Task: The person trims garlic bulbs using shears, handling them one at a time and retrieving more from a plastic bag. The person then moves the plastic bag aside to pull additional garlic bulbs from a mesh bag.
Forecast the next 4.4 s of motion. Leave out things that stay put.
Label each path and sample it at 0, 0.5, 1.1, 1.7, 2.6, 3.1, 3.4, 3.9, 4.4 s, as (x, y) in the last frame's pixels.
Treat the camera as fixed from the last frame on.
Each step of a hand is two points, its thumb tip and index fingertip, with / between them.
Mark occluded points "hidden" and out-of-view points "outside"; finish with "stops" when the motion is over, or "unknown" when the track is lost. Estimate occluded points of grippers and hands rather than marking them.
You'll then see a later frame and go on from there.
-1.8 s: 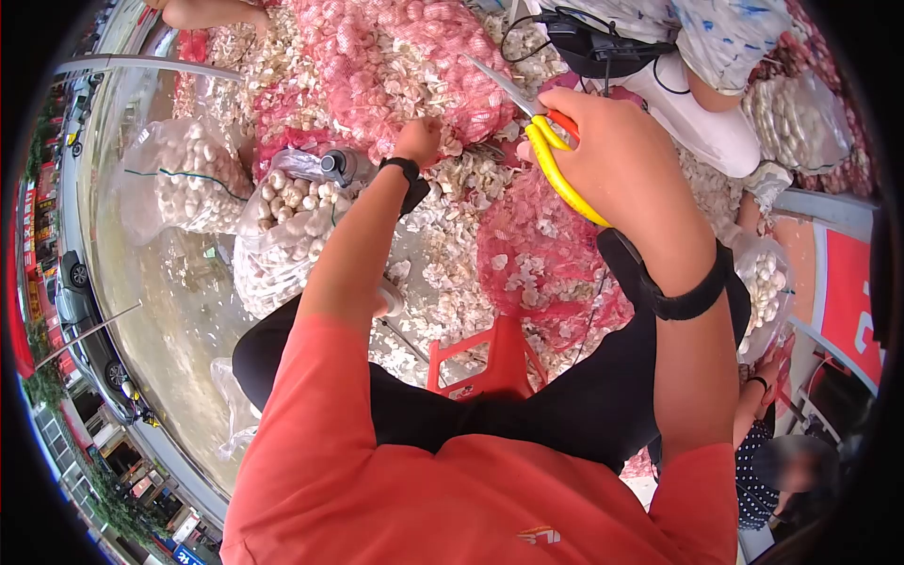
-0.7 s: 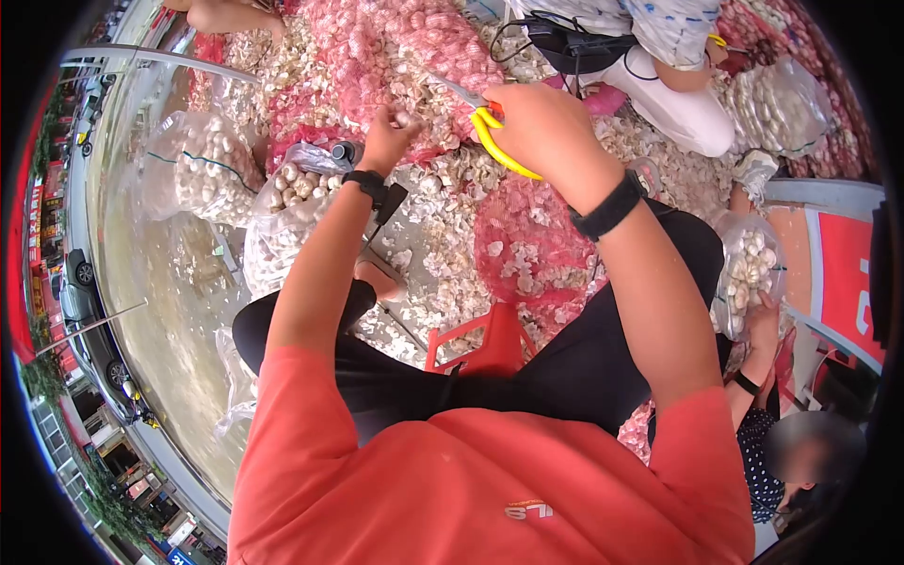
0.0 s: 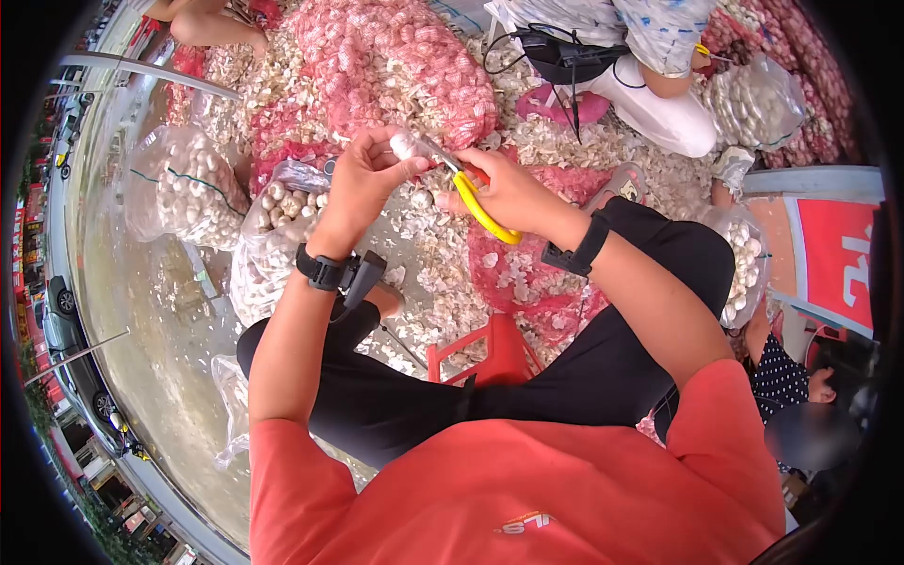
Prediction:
yellow and orange handled shears: (463, 181) (458, 190) (473, 190) (472, 153) (469, 158) (460, 158) (459, 158) (454, 202) (454, 209)
small white garlic bulb: (404, 145) (408, 157) (419, 181) (440, 186) (438, 191) (432, 177) (415, 169) (400, 164) (403, 171)
left hand: (420, 160)/(404, 133) (425, 170)/(407, 154) (429, 199)/(417, 176) (433, 202)/(438, 172) (441, 200)/(446, 180) (418, 176)/(426, 166) (398, 160)/(418, 157) (381, 152)/(399, 157) (386, 161)/(401, 160)
right hand: (440, 205)/(453, 168) (450, 199)/(454, 180) (457, 207)/(473, 208) (454, 174)/(448, 146) (453, 177)/(447, 158) (439, 182)/(443, 147) (436, 184)/(446, 143) (440, 215)/(454, 190) (439, 220)/(457, 210)

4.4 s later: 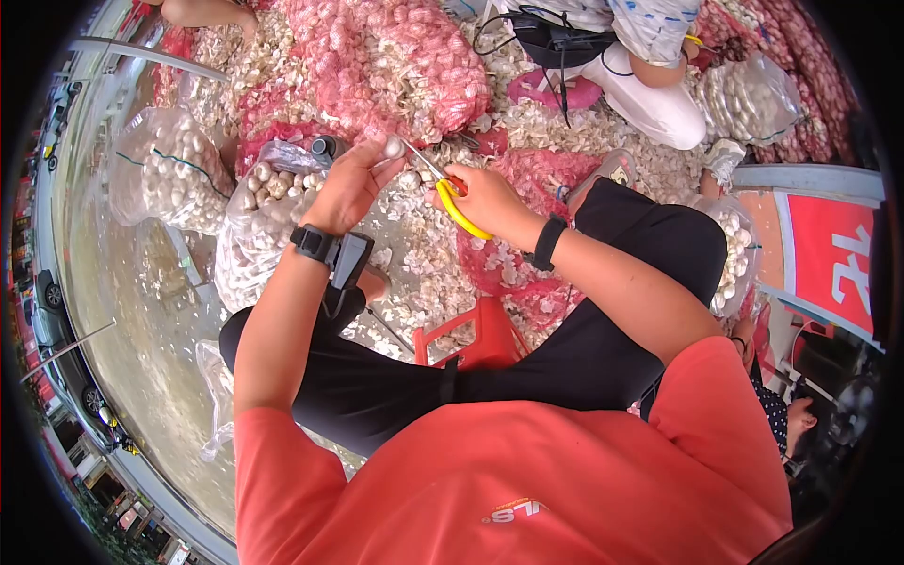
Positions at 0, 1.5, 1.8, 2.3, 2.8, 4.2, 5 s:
yellow and orange handled shears: (446, 186) (442, 155) (444, 145) (465, 199) (471, 188) (463, 201) (471, 96)
left hand: (378, 137)/(393, 136) (257, 175)/(257, 166) (271, 215)/(267, 215) (268, 110)/(267, 105) (401, 103)/(403, 95) (395, 85)/(383, 68) (381, 132)/(387, 97)
right hand: (431, 197)/(448, 188) (427, 174)/(440, 152) (428, 161)/(441, 145) (472, 203)/(473, 190) (485, 180)/(479, 179) (485, 195)/(483, 194) (442, 107)/(454, 105)

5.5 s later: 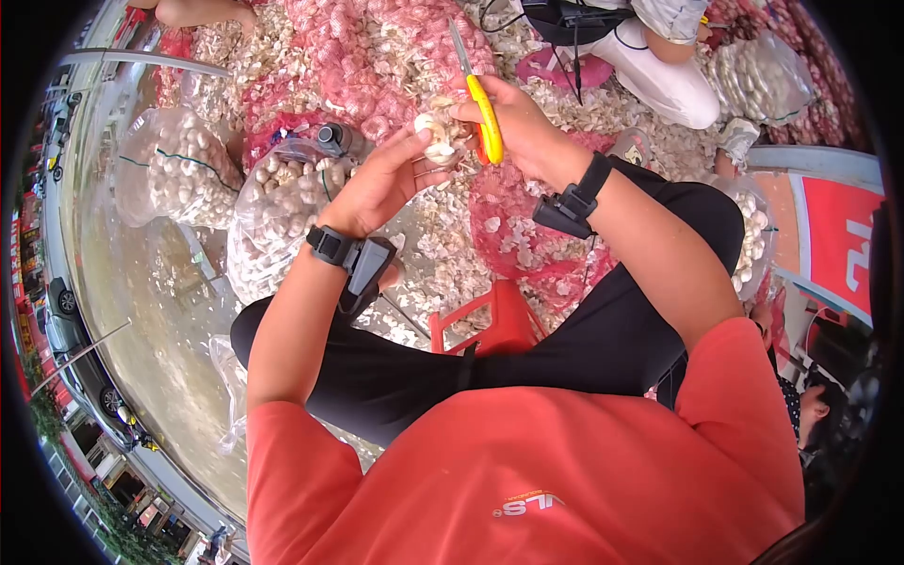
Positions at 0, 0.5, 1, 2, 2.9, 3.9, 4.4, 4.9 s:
yellow and orange handled shears: (475, 89) (454, 154) (451, 161) (463, 133) (453, 145) (460, 155) (454, 183) (464, 164)
large white garlic bulb: (439, 137) (394, 126) (409, 136) (423, 139) (378, 117) (391, 135) (408, 161) (410, 140)
left hand: (427, 130)/(445, 127) (371, 111)/(402, 115) (390, 121)/(412, 123) (438, 156)/(426, 125) (389, 134)/(380, 97) (371, 110)/(392, 117) (398, 136)/(410, 145) (393, 119)/(411, 123)
right hand: (451, 105)/(452, 91) (433, 157)/(439, 168) (429, 183)/(439, 151) (441, 149)/(448, 132) (436, 170)/(449, 132) (457, 162)/(456, 135) (442, 194)/(455, 191) (462, 172)/(467, 156)

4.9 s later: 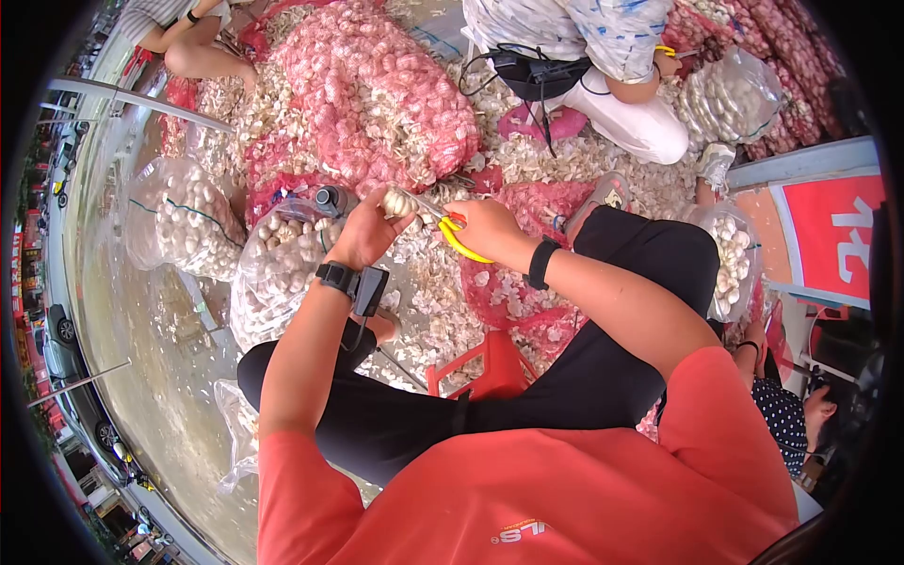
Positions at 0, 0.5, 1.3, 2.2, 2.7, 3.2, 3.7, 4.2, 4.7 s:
yellow and orange handled shears: (446, 223) (456, 185) (438, 192) (458, 219) (453, 216) stops
large white garlic bulb: (398, 203) (403, 205) (423, 206) (388, 213) (382, 200) (383, 202) (379, 205) (389, 212) (391, 208)
left hand: (382, 184)/(398, 187) (393, 181)/(413, 183) (410, 188)/(432, 190) (389, 217)/(381, 191) (377, 196)/(393, 190) (380, 216)/(383, 185) (382, 218)/(376, 188) (389, 212)/(384, 193) (389, 204)/(392, 195)
right hand: (445, 231)/(449, 216) (443, 199)/(445, 179) (426, 206)/(420, 165) (458, 226)/(454, 209) (441, 241)/(444, 207) (449, 241)/(448, 202) (451, 231)/(441, 198) (448, 228)/(448, 208) (446, 234)/(447, 200)

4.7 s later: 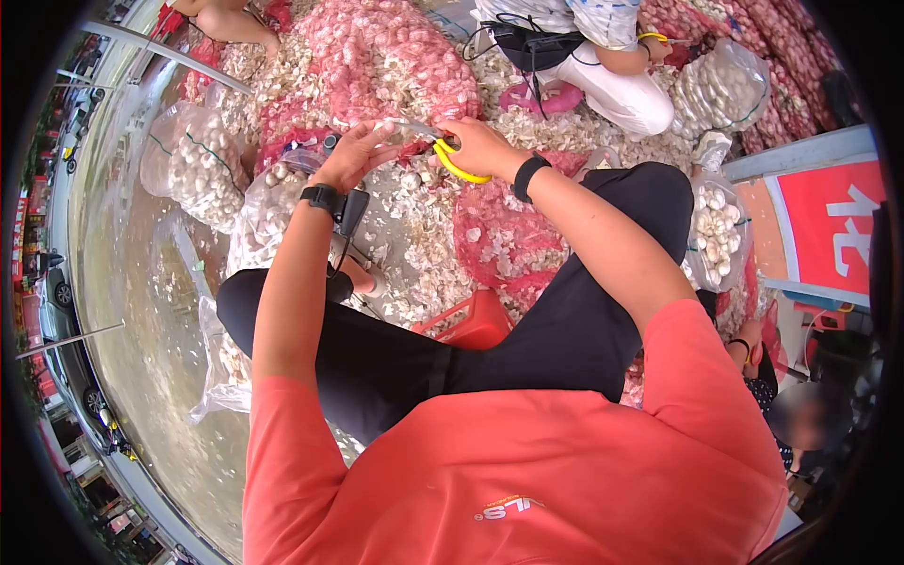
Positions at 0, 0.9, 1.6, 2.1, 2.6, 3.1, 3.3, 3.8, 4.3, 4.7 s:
yellow and orange handled shears: (441, 143) (454, 129) (471, 64) (486, 98) (499, 112) (514, 118) stops
large white garlic bulb: (390, 134) (357, 104) (248, 131) hidden hidden hidden hidden hidden hidden hidden
open clear plastic bag of garlic: (273, 215) (273, 215) (273, 215) (273, 215) (248, 206) (273, 222) (273, 222) (269, 226) (268, 221) (278, 227)
left hand: (388, 127)/(392, 125) (358, 104)/(345, 80) (261, 135)/(251, 119) (272, 192)/(270, 190) (314, 160)/(318, 158) (337, 165)/(338, 157) (332, 162)/(327, 156) (291, 168)/(283, 167) (299, 170)/(301, 169) (331, 178)/(332, 175)
right hand: (436, 155)/(440, 130) (452, 135)/(451, 113) (467, 74)/(463, 43) (469, 104)/(451, 70) (467, 118)/(451, 84) (471, 124)/(457, 90) (475, 124)/(462, 90) (483, 122)/(469, 88) (484, 124)/(470, 88) (474, 128)/(462, 93)

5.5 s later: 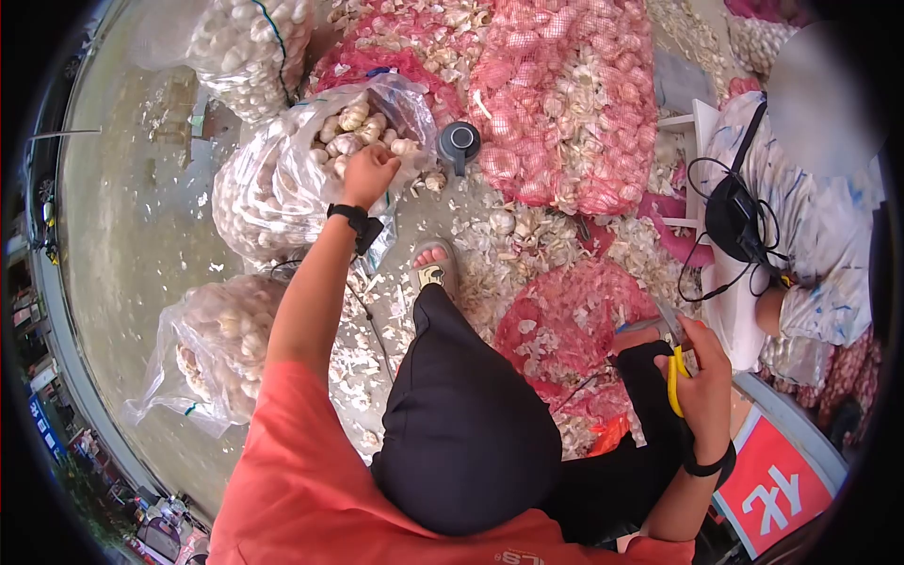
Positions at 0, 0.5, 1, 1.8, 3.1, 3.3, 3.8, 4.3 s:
yellow and orange handled shears: (677, 353) (710, 331) (762, 385) (597, 228) (570, 194) (570, 194) (570, 194) hidden
open clear plastic bag of garlic: (308, 169) (267, 194) (251, 206) (281, 188) (266, 190) (260, 183) (222, 193) (206, 232)
left hand: (397, 162)/(391, 160) (323, 191)/(327, 199) (316, 206)/(322, 210) (320, 212)/(323, 219) (341, 247)/(273, 204) (361, 238)/(301, 189) (189, 216)/(189, 212) (283, 260)/(218, 228)
right hand: (660, 365)/(683, 318) (702, 314)/(720, 277) (753, 341)/(781, 295) (590, 216)/(609, 197) (332, 131)/(338, 140) (316, 120)/(327, 129) (226, 165)/(238, 184) (172, 188)/(180, 203)

